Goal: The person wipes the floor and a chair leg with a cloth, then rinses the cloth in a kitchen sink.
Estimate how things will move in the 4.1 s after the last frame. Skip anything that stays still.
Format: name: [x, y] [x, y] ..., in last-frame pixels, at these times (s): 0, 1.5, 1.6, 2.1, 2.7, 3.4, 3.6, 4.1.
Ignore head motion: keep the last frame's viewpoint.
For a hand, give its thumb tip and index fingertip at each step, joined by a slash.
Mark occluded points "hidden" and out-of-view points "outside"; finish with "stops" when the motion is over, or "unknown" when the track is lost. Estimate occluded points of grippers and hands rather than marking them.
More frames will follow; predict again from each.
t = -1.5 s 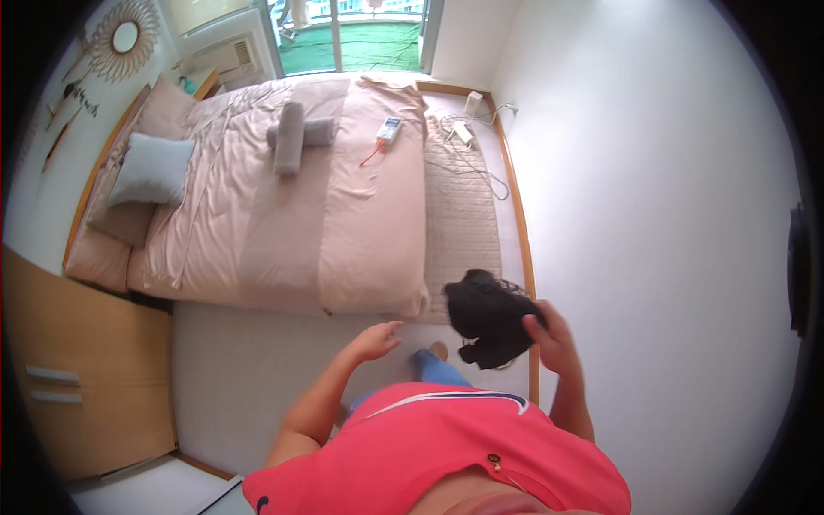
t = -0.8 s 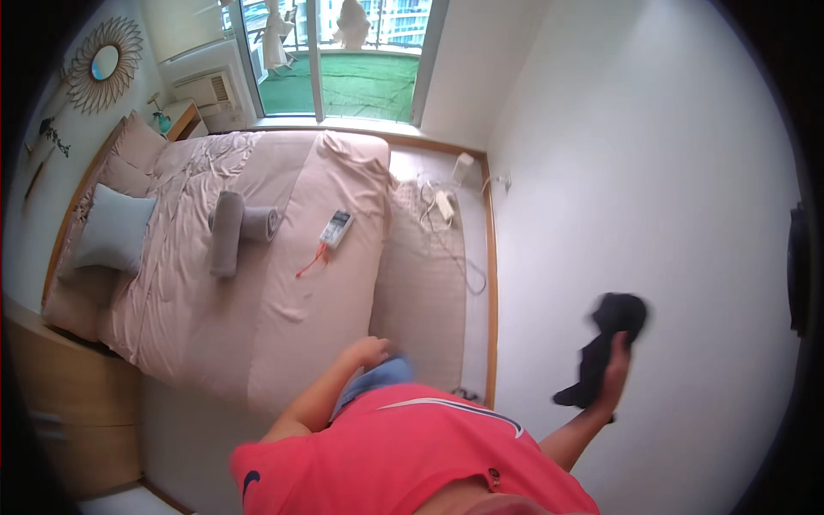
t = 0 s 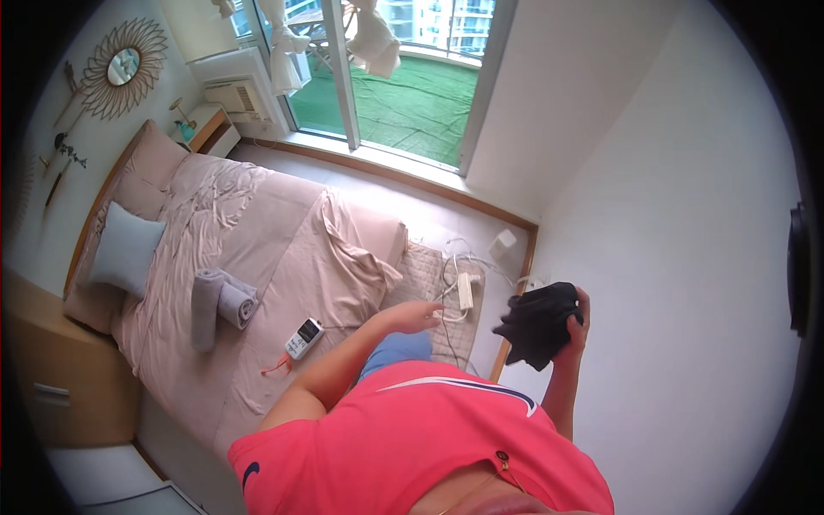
black cloth: [537, 323] [465, 43] [481, 45] [501, 54] [509, 49] [443, 32] [410, 29] [377, 33]
glass door with grey frame: hidden [508, 27] [515, 31] [526, 65] [527, 65] [474, 25] [440, 16] [399, 4]
left hand: [438, 324]/[442, 306] [341, 17]/[320, 14] [325, 14]/[307, 17] [316, 18]/[305, 15] [317, 17]/[303, 16] [328, 16]/[311, 17] [331, 13]/[316, 8] [335, 14]/[322, 6]
right hand: [569, 316]/[567, 291] [475, 24]/[481, 26] [487, 21]/[497, 21] [515, 26]/[524, 29] [517, 23]/[523, 25] [448, 6]/[452, 8] [409, 6]/[414, 6] [373, 14]/[374, 14]

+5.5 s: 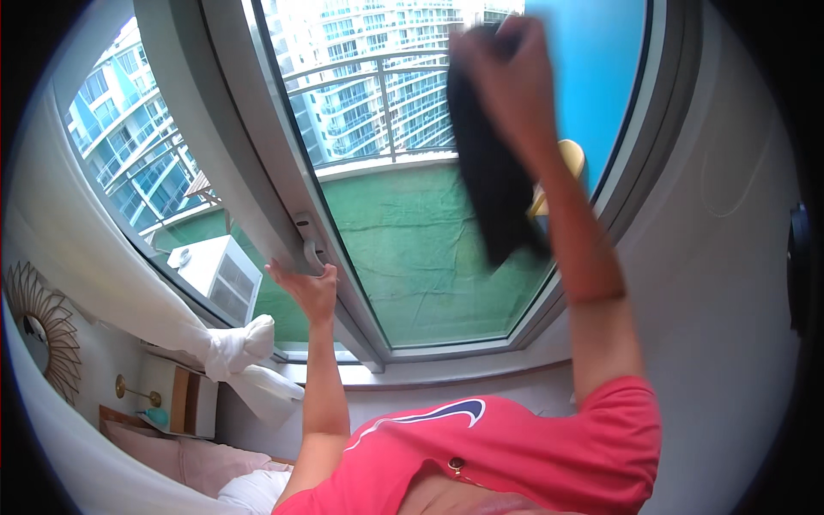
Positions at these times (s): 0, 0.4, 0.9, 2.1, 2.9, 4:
black cloth: [489, 161] [484, 68] outside [313, 118] [456, 152] [599, 183]
left hand: [330, 263]/[276, 257] [328, 268]/[272, 258] [329, 274]/[276, 262] [336, 277]/[281, 263] [326, 279]/[271, 268] [319, 280]/[267, 267]
right hand: [448, 51]/[489, 37] [425, 94]/[430, 66] unknown

